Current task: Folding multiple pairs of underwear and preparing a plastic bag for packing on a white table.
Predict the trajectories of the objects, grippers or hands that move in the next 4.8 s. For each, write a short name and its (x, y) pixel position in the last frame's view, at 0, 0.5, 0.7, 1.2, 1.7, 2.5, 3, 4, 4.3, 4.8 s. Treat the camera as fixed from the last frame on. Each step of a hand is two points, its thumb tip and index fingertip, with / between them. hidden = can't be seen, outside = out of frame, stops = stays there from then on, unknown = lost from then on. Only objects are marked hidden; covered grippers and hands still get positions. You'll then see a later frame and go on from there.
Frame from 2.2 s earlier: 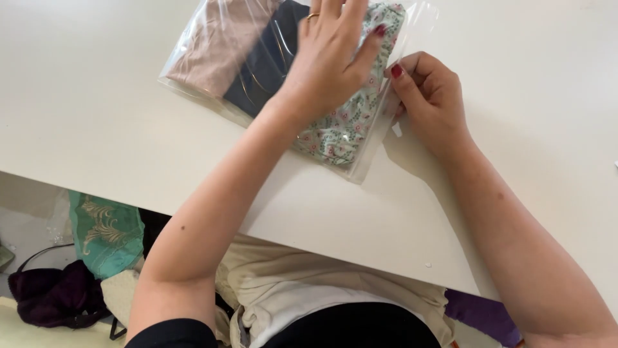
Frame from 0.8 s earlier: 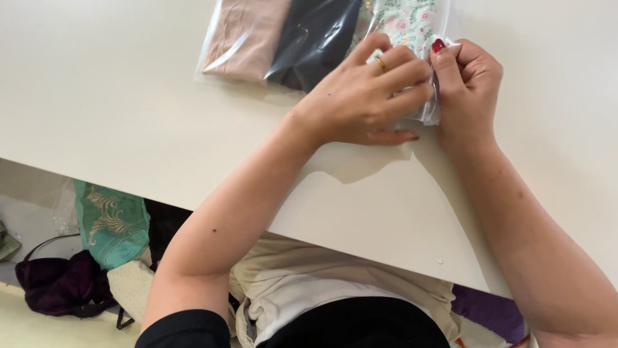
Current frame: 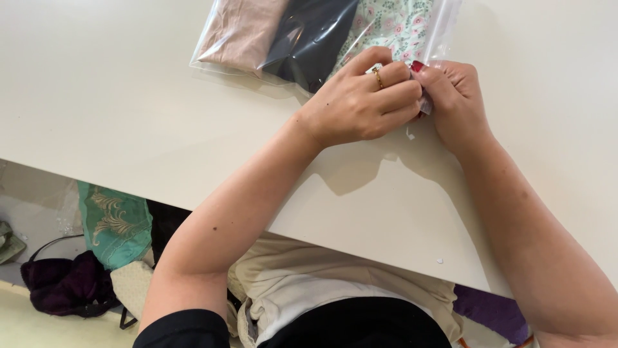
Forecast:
left hand: (418, 85)/(402, 103) (416, 83)/(405, 98) (415, 72)/(409, 81) (404, 77)/(396, 99) (413, 75)/(412, 88) (419, 81)/(418, 82) (416, 85)/(408, 102) (412, 75)/(408, 93) (420, 69)/(419, 74) (414, 76)/(398, 101)
right hand: (420, 71)/(443, 100) (422, 64)/(448, 97) (429, 65)/(430, 102) (428, 60)/(434, 100) (431, 62)/(457, 88) (428, 62)/(446, 87) (427, 61)/(453, 90) (432, 53)/(454, 90) (431, 59)/(453, 86) (436, 51)/(446, 88)

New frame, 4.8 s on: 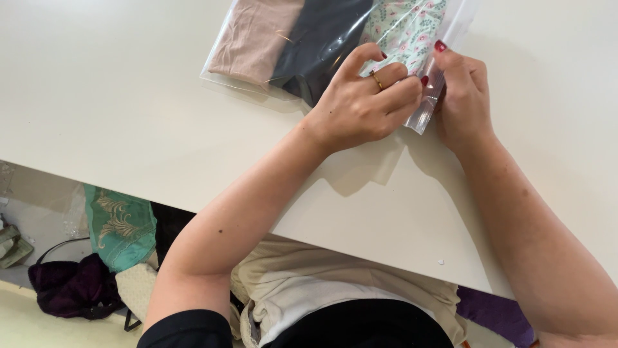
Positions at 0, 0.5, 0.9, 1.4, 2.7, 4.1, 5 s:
clear zip bag packed with folded underwear: (334, 39) (339, 40) (343, 44) (347, 43) (334, 55) stops
left hand: (411, 80)/(396, 104) (420, 87)/(402, 108) (424, 99)/(409, 109) (422, 101)/(409, 110) (318, 22)/outside (320, 24)/outside (328, 27)/outside
right hand: (433, 55)/(444, 91) (432, 58)/(455, 89) (447, 48)/(461, 85) (456, 39)/(467, 79) (328, 52)/outside (327, 53)/(343, 7) (338, 51)/(356, 5)

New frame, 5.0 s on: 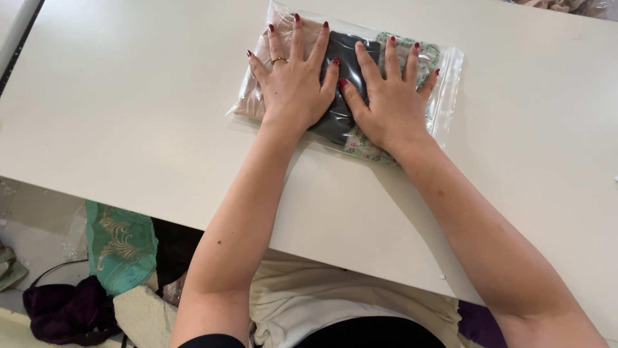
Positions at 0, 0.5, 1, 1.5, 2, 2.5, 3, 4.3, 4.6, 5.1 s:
clear zip bag packed with folded underwear: (344, 87) (345, 87) (346, 87) (347, 87) (347, 87) (348, 87) (349, 87) (328, 95) stops
left hand: (335, 63)/(325, 26) (337, 65)/(326, 29) (338, 64)/(327, 31) (338, 64)/(326, 31) (338, 64)/(325, 35) (338, 62)/(325, 25) (351, 67)/(335, 35) (281, 317)/(301, 292) (282, 338)/(306, 312) (279, 339)/(305, 313)
right hand: (344, 84)/(359, 45) (347, 84)/(359, 46) (348, 82)/(359, 45) (349, 81)/(358, 45) (349, 82)/(358, 47) (350, 83)/(359, 48) (350, 80)/(360, 47) (424, 328)/(399, 310) (433, 304)/(411, 295) (435, 296)/(414, 285)

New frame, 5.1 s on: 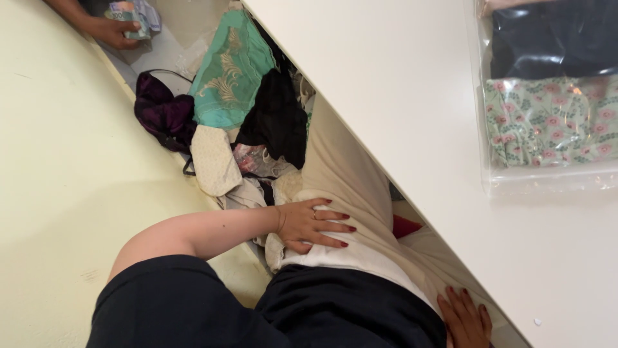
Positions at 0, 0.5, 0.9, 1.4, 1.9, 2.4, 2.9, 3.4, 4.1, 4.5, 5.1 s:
clear zip bag packed with folded underwear: (552, 58) (552, 58) (552, 58) (560, 57) (567, 58) (579, 49) (573, 43) (566, 41) (565, 31) (570, 33) (577, 31)
left hand: (313, 248)/(345, 246) (335, 267)/(391, 280) (545, 273)/(580, 238) (609, 95)/outside (602, 83)/outside (593, 80)/outside (591, 70)/outside (584, 44)/outside (607, 62)/outside (554, 184)/(586, 118) (510, 164)/(555, 124)
right hand: (453, 318)/(442, 296) (494, 319)/(490, 296) (499, 229)/(515, 173) (566, 183)/(585, 142) (533, 183)/(563, 136) (516, 166)/(545, 113) (506, 166)/(537, 109) (519, 135)/(559, 85) (571, 174)/outside (591, 261)/outside (574, 281)/(617, 234)

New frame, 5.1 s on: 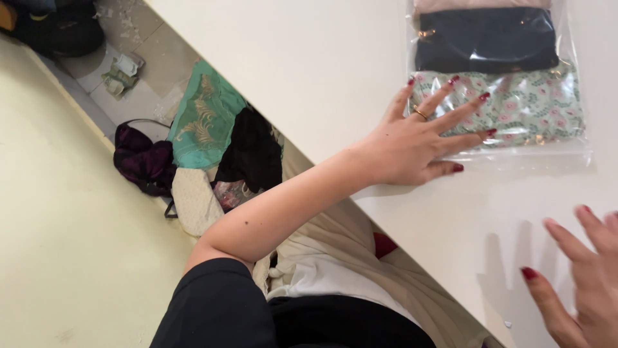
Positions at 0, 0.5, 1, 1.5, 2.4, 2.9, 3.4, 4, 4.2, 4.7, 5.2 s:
clear zip bag packed with folded underwear: (491, 53) (437, 18) (417, 33) (417, 33) outside (476, 10) hidden hidden hidden hidden hidden
left hand: (463, 170)/(493, 131) (414, 84)/(434, 49) (435, 171)/(466, 148) (316, 275)/(346, 259) (482, 92)/(475, 32) (510, 75)/(519, 14) outside (596, 130)/(609, 84) (593, 132)/(610, 83) (581, 126)/(606, 78) (584, 120)/(608, 89)
right hand: (537, 272)/(562, 223) (512, 260)/(521, 219) (467, 335)/(460, 320) outside/(472, 328) unknown

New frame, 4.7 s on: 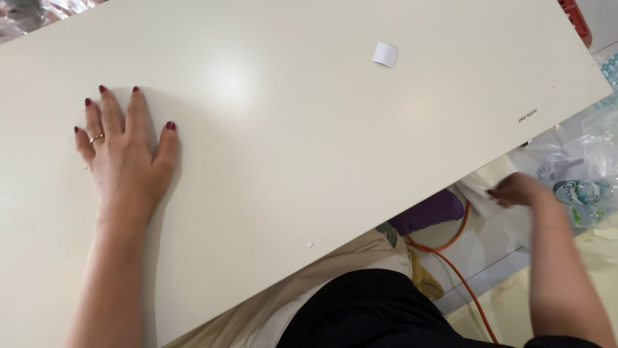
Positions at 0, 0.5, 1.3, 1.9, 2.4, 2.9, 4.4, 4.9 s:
empty clear plastic zip bag: (485, 191) (416, 179) (201, 142) (176, 136) (168, 169) (129, 168) (102, 187) (102, 187)
left hand: (168, 129)/(135, 91) (158, 130)/(139, 101) (120, 147)/(101, 115) (41, 152)/(14, 123) (119, 147)/(70, 127) outside outside outside
right hand: (488, 188)/(499, 196) (428, 75)/(414, 67) (274, 145)/(230, 139) (193, 132)/(200, 144) (257, 201)/(217, 186) (204, 234)/(155, 204) (203, 222)/(179, 220) (199, 224)/(176, 223)

